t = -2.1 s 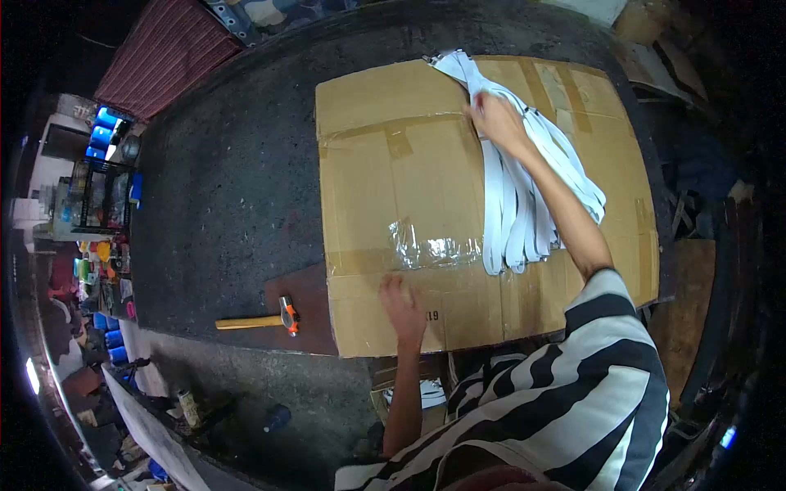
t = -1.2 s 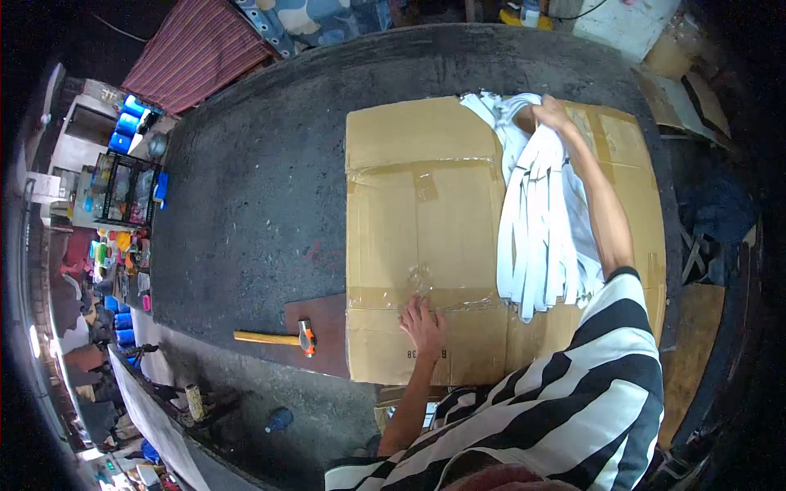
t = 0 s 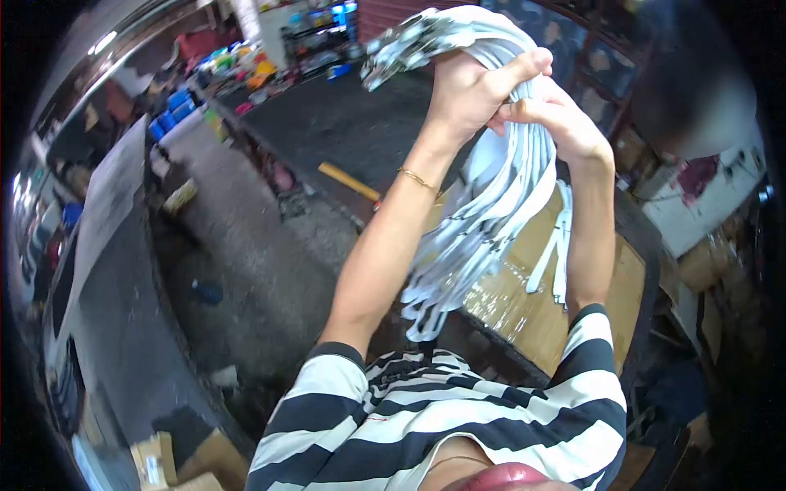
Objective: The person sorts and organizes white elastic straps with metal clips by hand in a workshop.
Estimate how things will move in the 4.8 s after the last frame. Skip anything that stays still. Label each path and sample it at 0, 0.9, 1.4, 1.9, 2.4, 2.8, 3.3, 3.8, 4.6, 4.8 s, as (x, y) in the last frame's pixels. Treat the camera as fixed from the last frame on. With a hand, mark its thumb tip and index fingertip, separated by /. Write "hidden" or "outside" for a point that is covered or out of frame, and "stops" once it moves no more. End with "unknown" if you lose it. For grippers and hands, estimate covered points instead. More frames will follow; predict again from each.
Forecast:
bundle of white elastic straps with metal clips: (510, 166) (279, 217) (312, 178) (285, 257) (229, 393) outside outside outside outside outside
left hand: (546, 59)/(538, 66) (247, 77)/(244, 85) (277, 80)/(292, 97) (232, 167)/(240, 168) (142, 375)/(148, 372) outside unknown
right hand: (507, 111)/(496, 112) (290, 236)/(248, 205) (309, 199)/(288, 189) (282, 245)/(268, 248) (231, 405)/(201, 382) outside outside outside outside outside

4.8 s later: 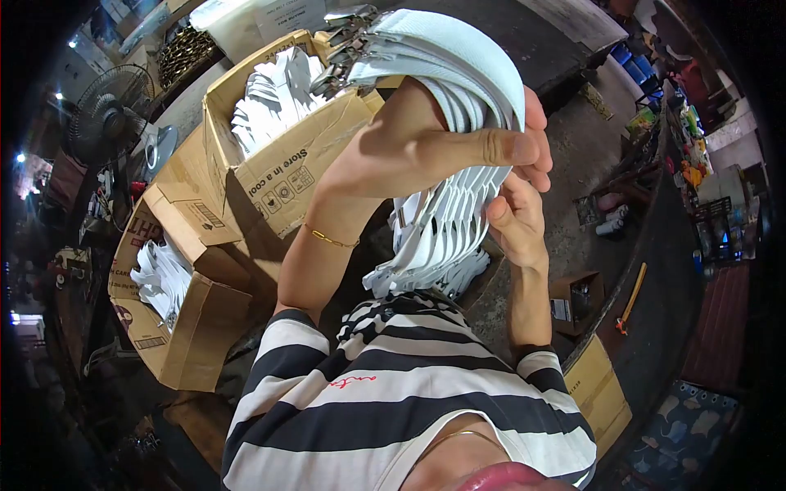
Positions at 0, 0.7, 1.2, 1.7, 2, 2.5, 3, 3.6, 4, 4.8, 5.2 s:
bundle of white elastic straps with metal clips: (464, 190) (525, 214) (514, 230) (516, 239) (492, 231) (522, 305) (628, 345) (654, 383) (660, 368) (630, 330) (632, 334)
small bunch of white elastic straps with clips: hidden hidden hidden (529, 189) (576, 204) (607, 326) (602, 434) (596, 418) stops
left hand: (534, 149)/(542, 126) (600, 198)/(600, 171) (562, 174)/(557, 160) (555, 181)/(545, 149) (523, 168)/(497, 171) (525, 240)/(516, 222) (643, 318)/(647, 302) (669, 368)/(670, 359) (672, 381)/(678, 364) (666, 354)/(664, 342) (669, 357)/(667, 344)
right hand: (493, 211)/(466, 150) (548, 236)/(516, 200) (534, 217)/(502, 204) (567, 189)/(551, 173) (626, 172)/(597, 157) (668, 336)/(664, 298) (633, 441)/(632, 431) (607, 433)/(606, 435) (619, 396)/(635, 363) (614, 376)/(609, 352) (615, 382)/(610, 355)

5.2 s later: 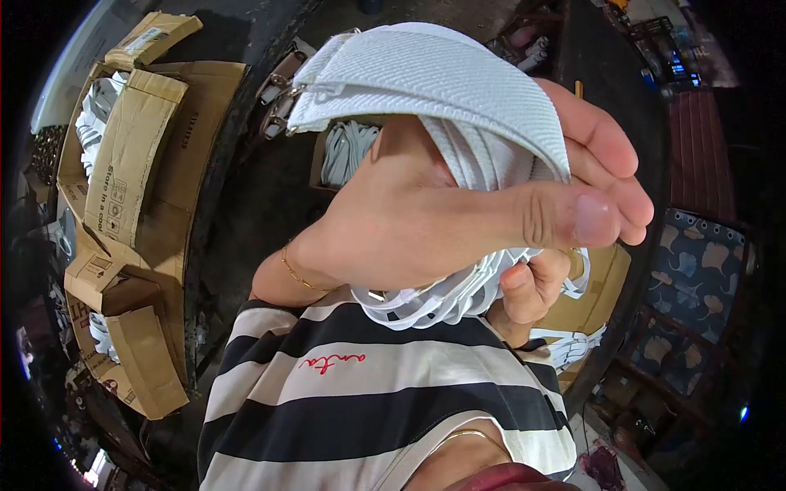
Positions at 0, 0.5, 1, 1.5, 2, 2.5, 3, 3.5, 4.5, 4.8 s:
bundle of white elastic straps with metal clips: (485, 157) (494, 162) (522, 220) (519, 224) (519, 246) (519, 237) (516, 230) (514, 235) (536, 224) (543, 227)
left hand: (629, 208)/(611, 161) (625, 212)/(617, 161) (615, 282)/(645, 190) (621, 304)/(628, 196) (626, 329)/(639, 256) (606, 320)/(623, 233) (605, 344)/(638, 270) (597, 346)/(634, 270) (617, 289)/(604, 257) (644, 292)/(621, 254)
right hand: (505, 278)/(486, 214) (538, 255)/(498, 212) (498, 306)/(521, 237) (523, 300)/(514, 244) (506, 323)/(501, 260) (499, 339)/(489, 284) (476, 331)/(482, 268) (474, 321)/(496, 251) (503, 318)/(518, 242) (497, 320)/(513, 240)

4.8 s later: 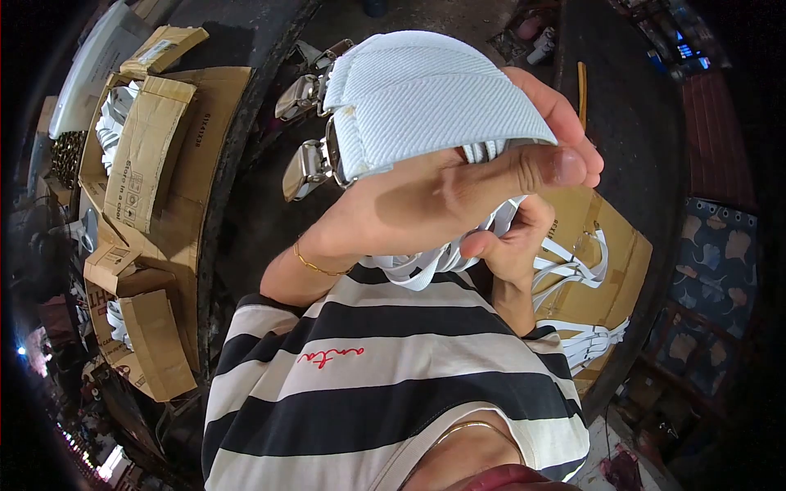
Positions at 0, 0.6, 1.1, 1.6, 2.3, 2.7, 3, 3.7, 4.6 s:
bundle of white elastic straps with metal clips: (473, 135) (484, 197) (494, 183) (516, 204) (533, 206) (547, 183) (547, 209) (568, 195) (516, 203)
left hand: (600, 165)/(576, 149) (584, 159)/(595, 138) (576, 148)/(564, 110) (611, 160)/(612, 125) (617, 202)/(616, 183) (628, 217)/(631, 190) (616, 240)/(623, 200) (575, 218)/(576, 192) (584, 185)/(572, 143)
right hand: (454, 261)/(470, 176) (462, 245)/(476, 185) (469, 218)/(472, 163) (505, 239)/(488, 172) (472, 230)/(490, 181) (503, 220)/(531, 178) (506, 227)/(539, 173) (582, 220)/(604, 134) (587, 131)/(568, 73)

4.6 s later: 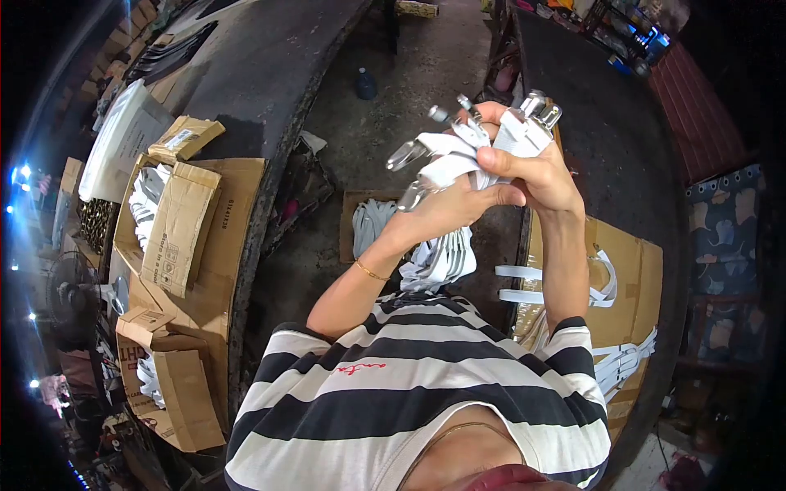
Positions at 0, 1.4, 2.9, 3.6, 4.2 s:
bundle of white elastic straps with metal clips: (454, 227) (513, 155) (468, 136) (452, 135) (440, 144)
left hand: (512, 199)/(499, 171) (544, 192)/(513, 124) (493, 160)/(483, 93) (474, 160)/(469, 89) (468, 173)/(476, 108)

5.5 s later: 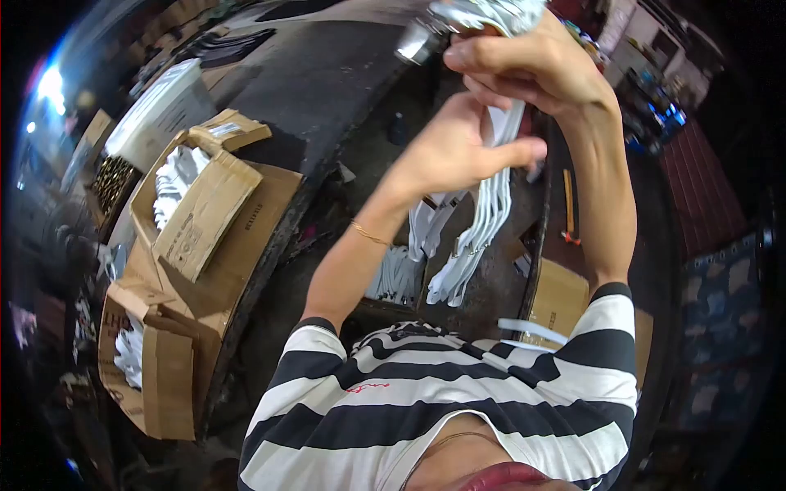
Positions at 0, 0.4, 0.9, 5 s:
bundle of white elastic straps with metal clips: (485, 184) (456, 205) (383, 216) hidden
left hand: (540, 154)/(527, 144) (493, 114)/(472, 103) (442, 113)/(423, 90) unknown
right hand: (462, 53)/(470, 57) (485, 57)/(459, 52) (457, 16)/(458, 56) unknown

